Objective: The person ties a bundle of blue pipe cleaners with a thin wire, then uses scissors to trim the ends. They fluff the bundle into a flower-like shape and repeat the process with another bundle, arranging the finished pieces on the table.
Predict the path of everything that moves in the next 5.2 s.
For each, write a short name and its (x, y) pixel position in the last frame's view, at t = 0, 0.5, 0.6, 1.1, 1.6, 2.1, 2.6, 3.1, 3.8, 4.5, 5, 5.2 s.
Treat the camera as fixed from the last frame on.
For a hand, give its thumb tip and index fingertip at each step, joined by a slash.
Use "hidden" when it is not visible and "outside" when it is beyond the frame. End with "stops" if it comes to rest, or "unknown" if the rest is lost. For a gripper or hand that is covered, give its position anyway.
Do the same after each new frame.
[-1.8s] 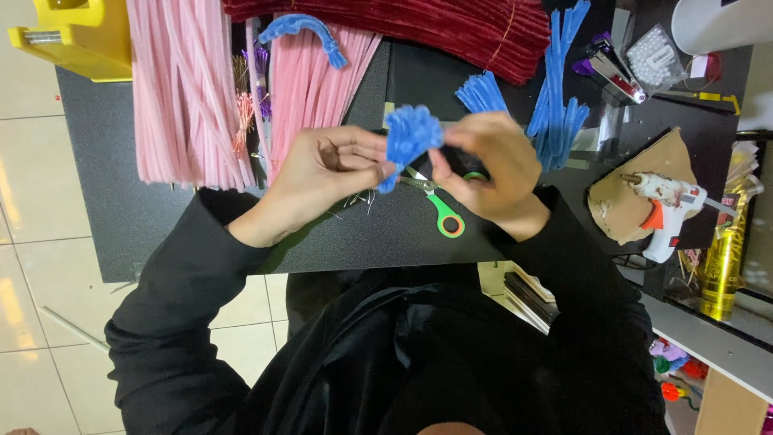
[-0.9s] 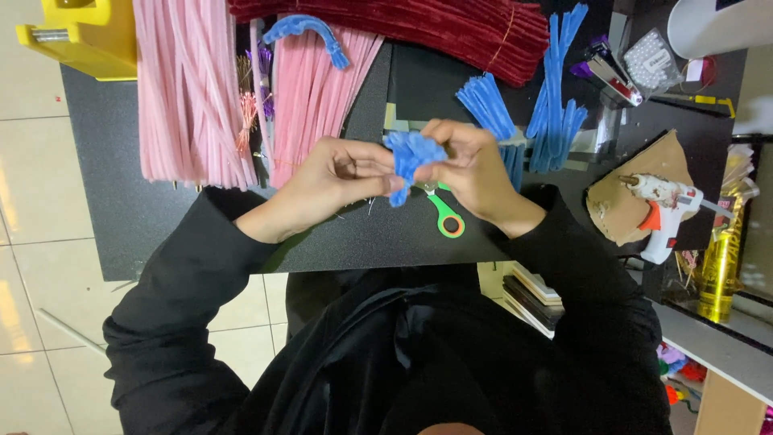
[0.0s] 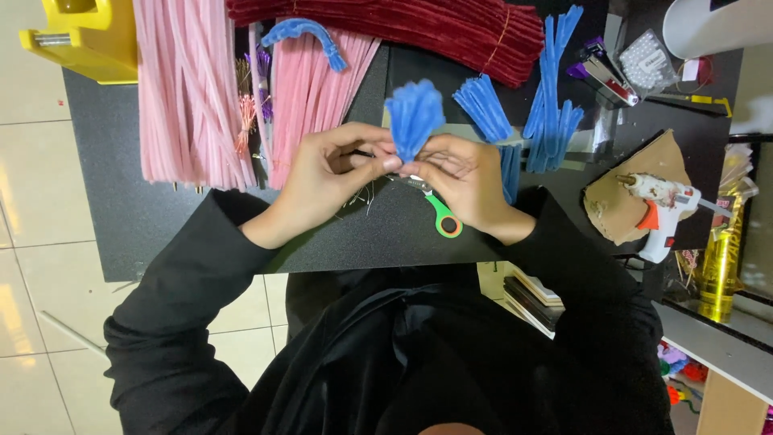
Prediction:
blue pipe cleaner petal: (413, 120) (395, 134) (394, 133) (398, 167) (399, 165) (403, 128) (403, 121) (400, 147) (425, 137) (421, 134) (422, 125) (426, 132)
blue pipe cleaner petal: (304, 30) (304, 30) (304, 30) (304, 30) (304, 30) (304, 30) (312, 53) (376, 118) (358, 146) (372, 152) (394, 137) (387, 138)
left hand: (406, 165)/(405, 136) (405, 167)/(403, 154) (411, 182)/(405, 155) (412, 223)/(406, 120) (410, 205)/(398, 126) (356, 150)/(372, 76) (293, 49)/(277, 50) (381, 138)/(384, 112) (399, 161)/(380, 112) (403, 173)/(395, 133) (404, 165)/(399, 143) (403, 161)/(395, 144)
right hand: (402, 165)/(402, 151) (403, 173)/(407, 150) (408, 161)/(412, 150) (426, 166)/(417, 163) (429, 160)/(415, 154) (419, 154)/(408, 149) (418, 154)/(421, 131) (399, 172)/(397, 170) (411, 155)/(416, 147) stops

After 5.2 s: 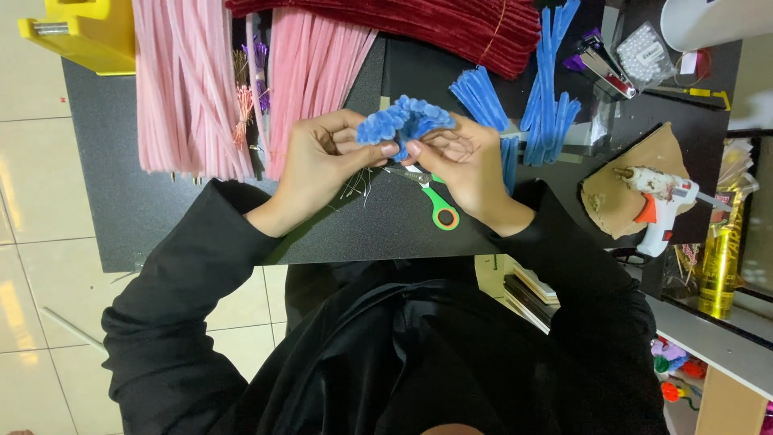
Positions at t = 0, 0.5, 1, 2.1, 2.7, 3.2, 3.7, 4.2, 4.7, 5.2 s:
blue pipe cleaner petal: (420, 121) (415, 121) (435, 107) (432, 104) (429, 124) (433, 150) (433, 151) (437, 140) (438, 142) (414, 159)
blue pipe cleaner petal: (380, 127) (383, 135) (380, 106) (365, 123) (370, 132) (374, 150) (374, 152) (378, 145) (392, 88) (392, 88)
left hand: (397, 150)/(389, 133) (398, 153)/(389, 139) (389, 138)/(374, 126) (400, 157)/(391, 141) (402, 165)/(394, 157) (393, 162)/(393, 167) (389, 161)/(390, 167) (385, 167)/(389, 168) (400, 172)/(380, 146) (409, 190)/(418, 173)
right hand: (407, 147)/(411, 139) (405, 145)/(406, 133) (421, 133)/(426, 112) (416, 138)/(421, 130) (409, 154)/(414, 142) (411, 162)/(417, 165) (420, 160)/(426, 164) (416, 161)/(419, 160) (407, 159)/(424, 151) (401, 175)/(423, 104)

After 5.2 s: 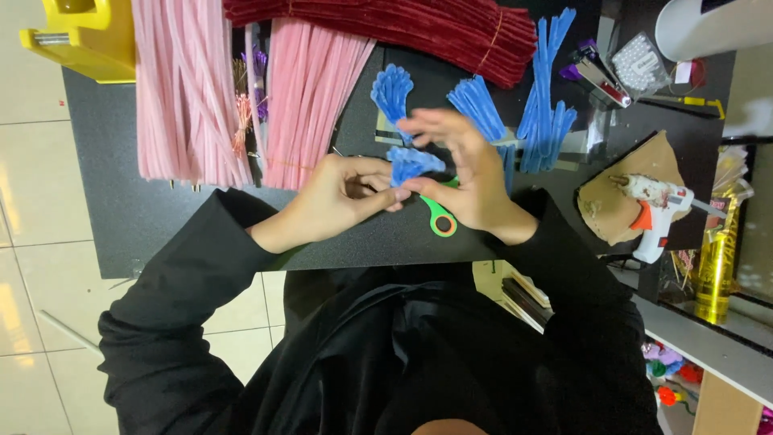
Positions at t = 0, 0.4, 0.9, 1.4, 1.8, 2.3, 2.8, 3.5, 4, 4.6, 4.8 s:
blue pipe cleaner petal: (411, 166) (412, 177) (397, 195) (398, 190) (396, 196) (398, 155) (411, 186) (420, 185) (423, 204) stops
left hand: (405, 197)/(414, 180) (404, 190)/(412, 205) (397, 197)/(406, 212) (398, 199)/(404, 215) (404, 199)/(408, 218) (399, 173)/(412, 174) (407, 206)/(421, 206) (407, 210)/(419, 202) (409, 224)/(418, 222) stops
right hand: (398, 182)/(419, 112) (391, 170)/(371, 152) (398, 184)/(376, 160) (402, 185)/(380, 157) (403, 179)/(380, 153) (429, 176)/(427, 95) (415, 209)/(381, 153) (412, 212)/(388, 153) (415, 210)/(412, 194) (417, 206)/(409, 187) (419, 208)/(404, 176)

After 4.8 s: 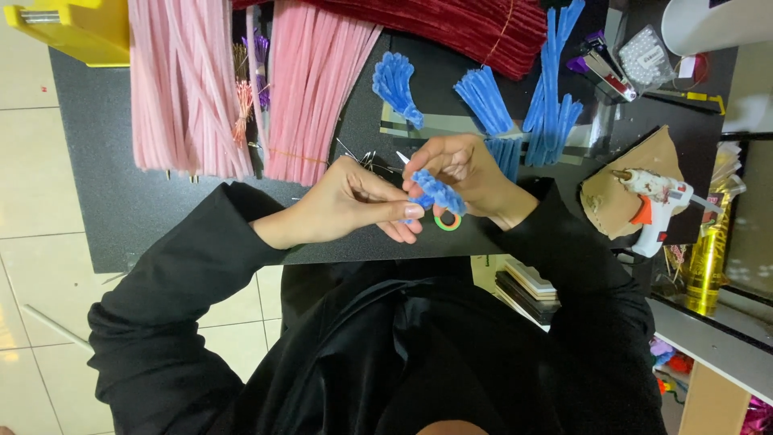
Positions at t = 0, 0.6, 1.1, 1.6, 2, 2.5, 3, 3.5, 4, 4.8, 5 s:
blue pipe cleaner petal: (435, 195) (434, 203) (436, 192) (418, 153) (411, 140) (412, 154) (391, 154) (434, 115) (406, 131) (390, 160) (403, 153)
left hand: (419, 217)/(430, 214) (421, 223)/(429, 218) (420, 217)/(428, 215) (408, 173)/(419, 162) (411, 175)/(417, 160) (410, 169)/(421, 165) (394, 162)/(420, 160) (394, 155)/(386, 79) (397, 178)/(385, 80) (369, 125)/(388, 129) (373, 136)/(387, 124)
right hand: (427, 202)/(412, 169) (418, 206)/(416, 190) (420, 201)/(417, 173) (470, 167)/(433, 83) (403, 159)/(407, 134) (406, 159)/(411, 144) (402, 174)/(401, 130) (420, 140)/(433, 135) (427, 150)/(408, 139) (418, 163)/(396, 164) (433, 150)/(408, 159)

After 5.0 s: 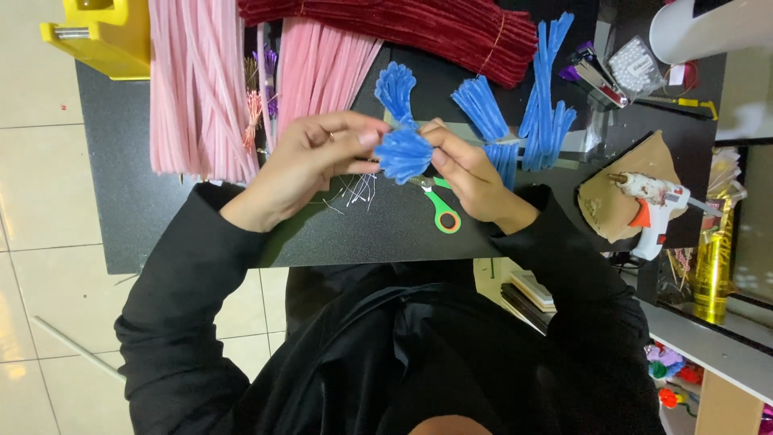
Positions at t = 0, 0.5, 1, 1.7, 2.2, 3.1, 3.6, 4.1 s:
blue pipe cleaner petal: (403, 155) (405, 162) (402, 157) (401, 164) (399, 152) (427, 89) (403, 148) (465, 89)
blue pipe cleaner petal: (395, 93) (395, 93) (395, 93) (395, 93) (395, 93) (395, 93) (384, 108) (385, 98)
left hand: (375, 137)/(389, 128) (385, 157)/(401, 145) (389, 149)/(402, 139) (412, 203)/(402, 115) (403, 185)/(406, 128) (384, 145)/(400, 103) (377, 144)/(374, 122) (387, 136)/(392, 122)
right hand: (433, 152)/(409, 161) (426, 158)/(409, 170) (430, 150)/(405, 162) (431, 155)/(411, 141) (420, 154)/(418, 136) (427, 122)/(431, 107) (406, 170)/(418, 143) (434, 131)/(441, 107)

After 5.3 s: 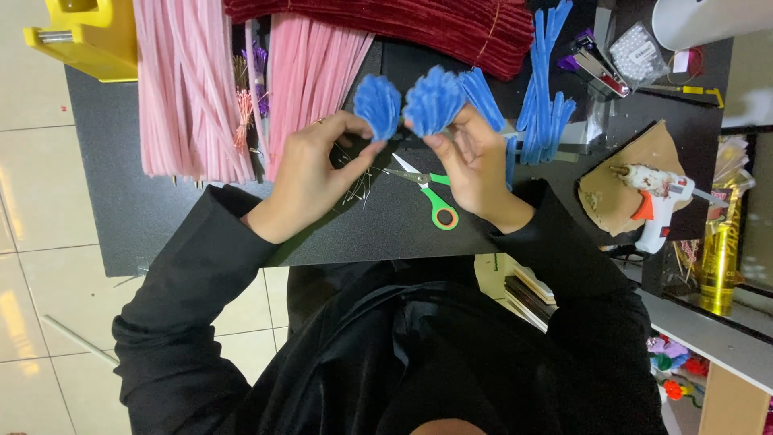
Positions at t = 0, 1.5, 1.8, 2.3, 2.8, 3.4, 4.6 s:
blue pipe cleaner petal: (434, 101) (390, 166) (394, 147) (398, 150) (390, 173) (379, 189) (377, 178)
left hand: (382, 148)/(374, 136) (385, 195)/(393, 145) (387, 175)/(386, 124) (384, 169)/(386, 146) (393, 219)/(396, 136) (385, 209)/(384, 171) (386, 185)/(391, 170)
right hand: (420, 128)/(414, 122) (421, 156)/(409, 181) (415, 158)/(410, 176) (417, 157)/(416, 183) (416, 175)/(400, 184) (407, 187)/(405, 200) (397, 178)/(397, 186)

